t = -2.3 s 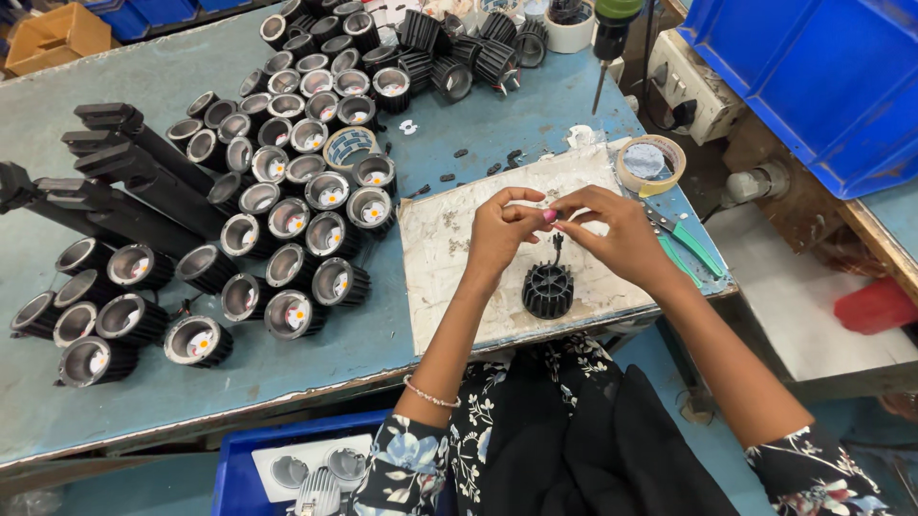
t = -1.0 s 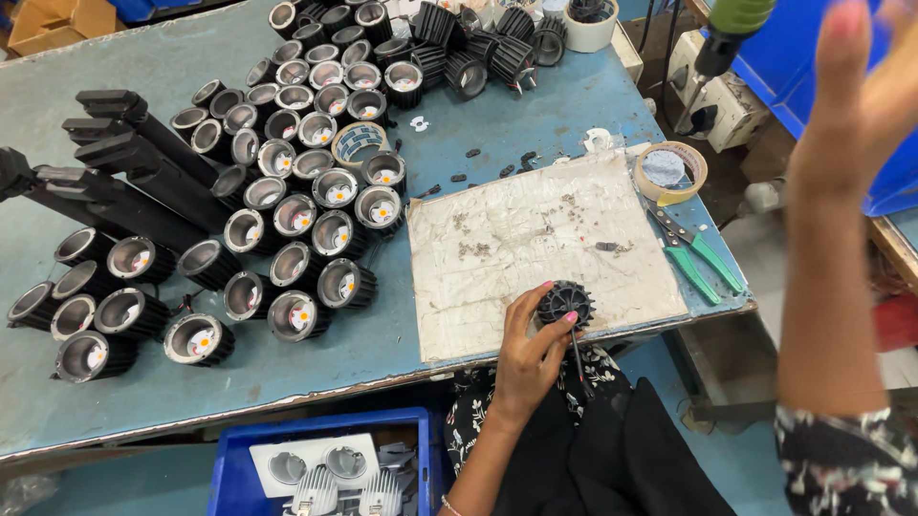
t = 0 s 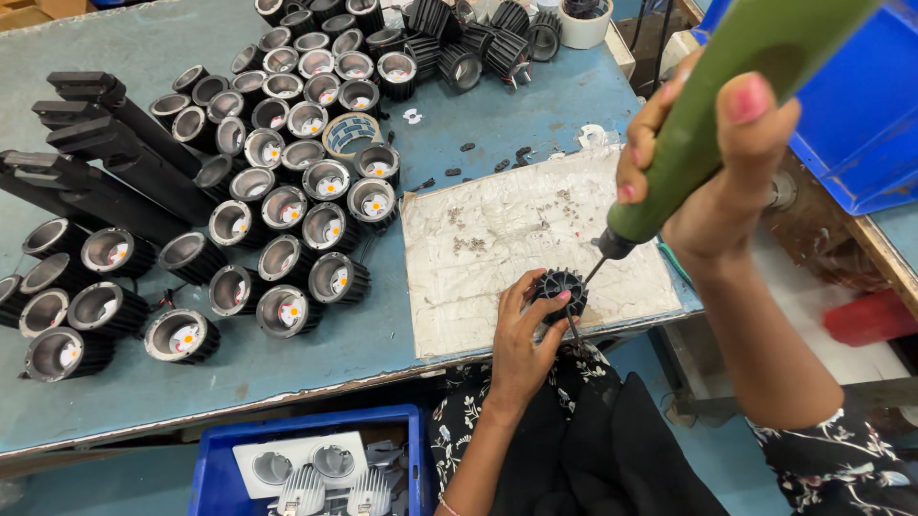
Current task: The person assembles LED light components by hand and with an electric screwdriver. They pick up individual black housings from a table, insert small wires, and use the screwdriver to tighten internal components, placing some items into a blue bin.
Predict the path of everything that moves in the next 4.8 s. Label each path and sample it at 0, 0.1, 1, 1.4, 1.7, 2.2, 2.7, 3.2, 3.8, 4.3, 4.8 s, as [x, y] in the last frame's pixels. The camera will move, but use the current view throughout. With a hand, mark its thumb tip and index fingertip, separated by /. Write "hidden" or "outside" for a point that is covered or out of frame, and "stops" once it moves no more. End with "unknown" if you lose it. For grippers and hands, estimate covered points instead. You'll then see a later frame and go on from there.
green electric screwdriver: [703, 122] [685, 122] [638, 104] [660, 104] [705, 125] [784, 80] [684, 43] stops
small black plastic clip: [597, 241] [597, 241] [597, 241] [597, 241] [597, 241] [597, 241] [597, 241] [596, 240] [566, 281] stops
left hand: [573, 324]/[566, 300] [572, 323]/[565, 300] [572, 322]/[563, 296] [568, 321]/[560, 299] [569, 324]/[564, 300] [562, 326]/[564, 311] [563, 323]/[565, 305] [574, 326]/[570, 301] [569, 323]/[569, 303] [555, 324]/[565, 303] [559, 291]/[560, 277]
right hand: [750, 97]/[674, 109] [707, 106]/[651, 118] [642, 133]/[609, 136] [638, 135]/[601, 146] [728, 73]/[654, 104] outside/[775, 37] [718, 170]/[729, 165] [599, 248]/[604, 238] [574, 294]/[572, 280] [584, 305]/[574, 289] [593, 307]/[578, 291]

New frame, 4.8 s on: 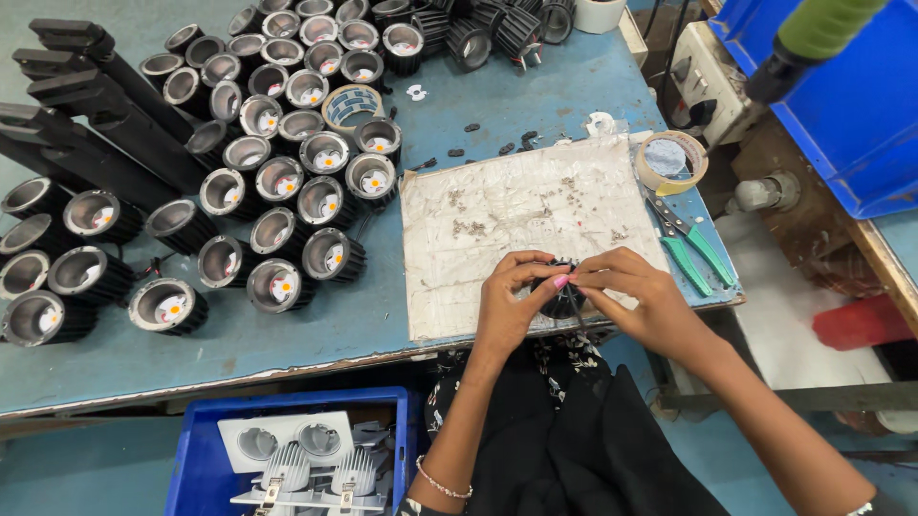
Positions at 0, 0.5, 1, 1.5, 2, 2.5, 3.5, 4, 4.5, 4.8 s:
right hand: [594, 299]/[581, 282] [641, 239]/[636, 226] [574, 238]/[564, 229] [518, 296]/[495, 297] [528, 263]/[523, 257] [554, 224]/[548, 216] [608, 127]/[608, 124] [630, 193]/[627, 183] [632, 350]/[652, 288] [633, 387]/[681, 340]

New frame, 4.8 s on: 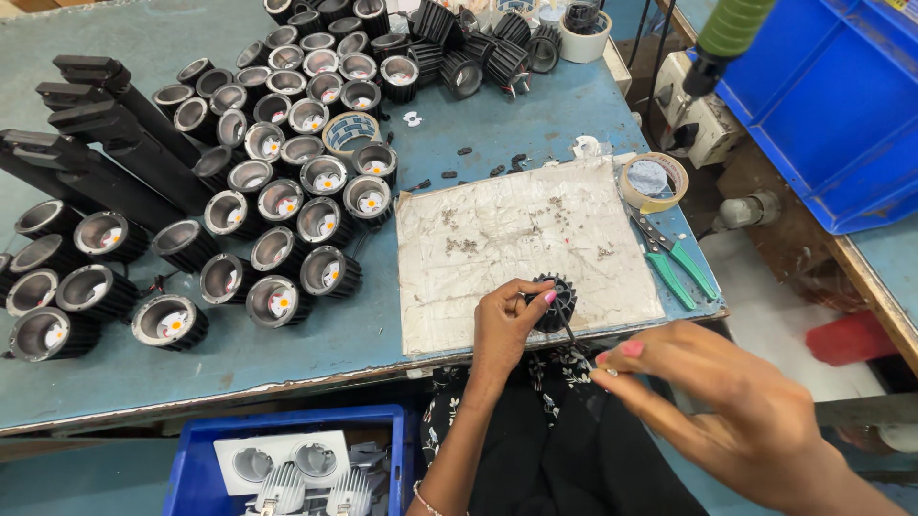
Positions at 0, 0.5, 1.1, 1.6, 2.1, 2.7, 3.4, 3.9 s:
right hand: [605, 386]/[643, 338] [597, 356]/[619, 329] [558, 190]/[553, 186] [553, 211]/[549, 203] [556, 199]/[562, 196] [603, 140]/[605, 142] [626, 132]/[627, 129] [624, 150]/[627, 146]

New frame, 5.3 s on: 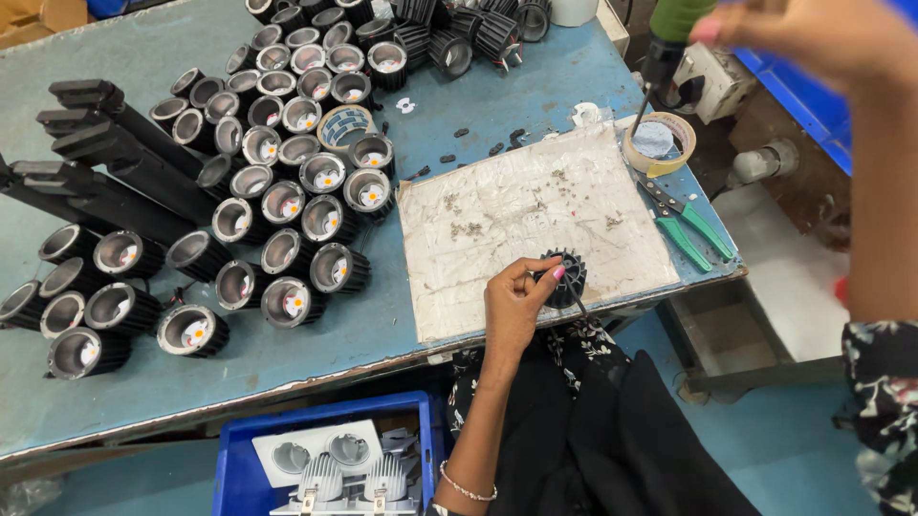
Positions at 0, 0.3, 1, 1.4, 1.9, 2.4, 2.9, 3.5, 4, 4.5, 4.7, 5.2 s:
green electric screwdriver: [674, 26] [670, 33] [655, 115] [622, 102] [597, 101] [590, 105] [622, 103] [621, 90] [624, 105] [834, 25] outside outside
left hand: [560, 271]/[557, 261] [557, 270]/[555, 260] [560, 273]/[557, 262] [558, 274]/[557, 263] [558, 274]/[557, 263] [557, 275]/[557, 265] [555, 275]/[554, 261] [568, 309]/[555, 275] [567, 310]/[553, 277] [533, 286]/[545, 244] [546, 197]/[548, 187] [560, 183]/[557, 182]
right hand: [713, 27]/[719, 14] outside [720, 69]/[647, 81] [656, 67]/[604, 91] [607, 93]/[570, 116] [580, 108]/[554, 145] [619, 96]/[577, 112] [613, 112]/[574, 126] [613, 103]/[569, 118] outside/[749, 20] outside/[789, 47] outside/[822, 87]

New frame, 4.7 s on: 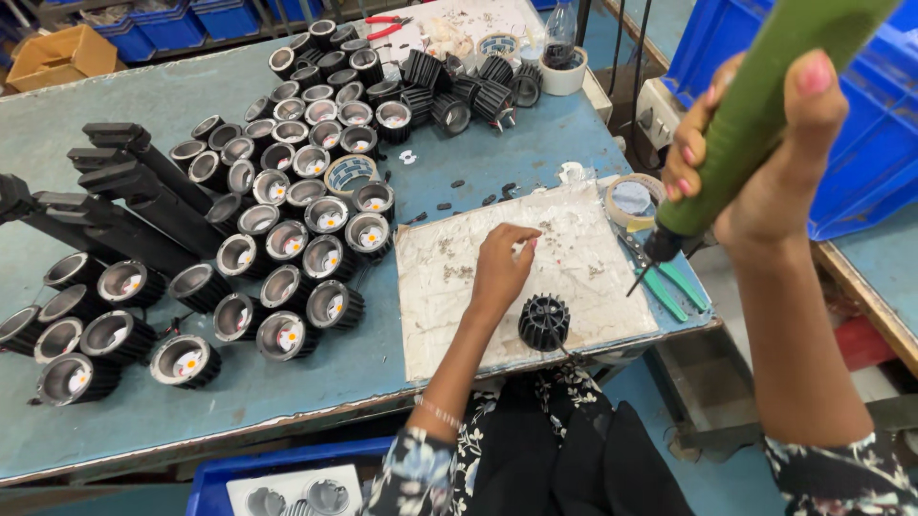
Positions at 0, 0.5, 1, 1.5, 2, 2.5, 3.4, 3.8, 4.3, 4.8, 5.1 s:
green electric screwdriver: [749, 122] [798, 132] [796, 171] [686, 182] [655, 208] [654, 209] [759, 182] [771, 194] [747, 193] [690, 204] [653, 204]
left hand: [535, 242]/[537, 233] [550, 231]/[547, 229] [519, 218]/[515, 212] [542, 343]/[535, 322] [545, 348]/[529, 310] [554, 343]/[530, 299] [571, 346]/[531, 257] [567, 346]/[541, 292] [547, 323]/[543, 309] [550, 328]/[539, 322] [549, 323]/[536, 320]
right hand: [826, 89]/[722, 127] [855, 129]/[752, 160] [895, 162]/[757, 178] [803, 167]/[663, 162] [720, 205]/[620, 184] [725, 224]/[622, 192] [831, 113]/[778, 171] [828, 127]/[778, 157] [836, 158]/[742, 184] [750, 205]/[685, 194] [709, 212]/[655, 194]

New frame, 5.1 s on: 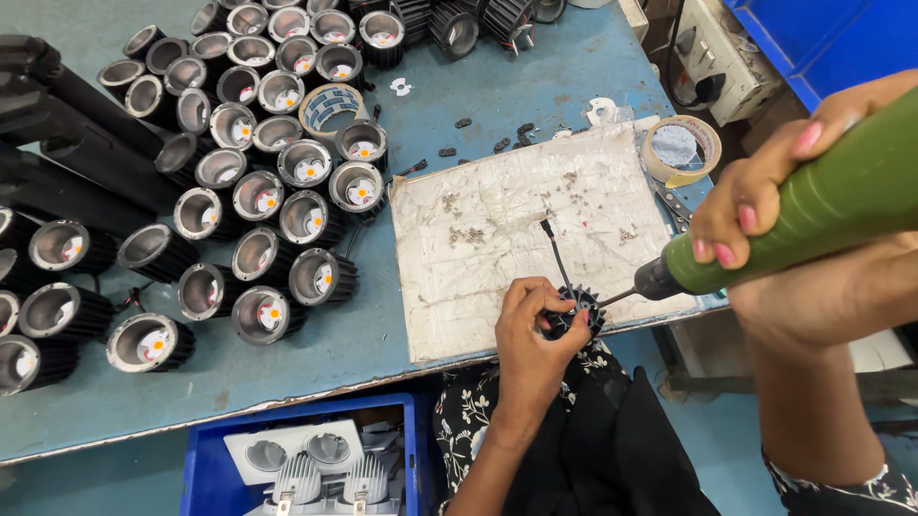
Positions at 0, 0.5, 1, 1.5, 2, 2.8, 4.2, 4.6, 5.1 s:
green electric screwdriver: [810, 201] [757, 187] [754, 171] [767, 166] [764, 152] [780, 149] [685, 145] [745, 182] [713, 172]
left hand: [586, 314]/[569, 310] [583, 313]/[567, 308] [590, 335]/[564, 303] [591, 343]/[573, 309] [593, 342]/[572, 306] [596, 341]/[548, 283] [595, 343]/[558, 281] [599, 348]/[562, 284] [600, 348]/[561, 282]
right hand: outside/[795, 176] [868, 197]/[723, 163] [841, 236]/[694, 160] [824, 231]/[674, 164] [637, 200]/[678, 166] [673, 172]/[712, 140] [596, 248]/[603, 204] [781, 270]/[647, 165] [797, 273]/[623, 198]

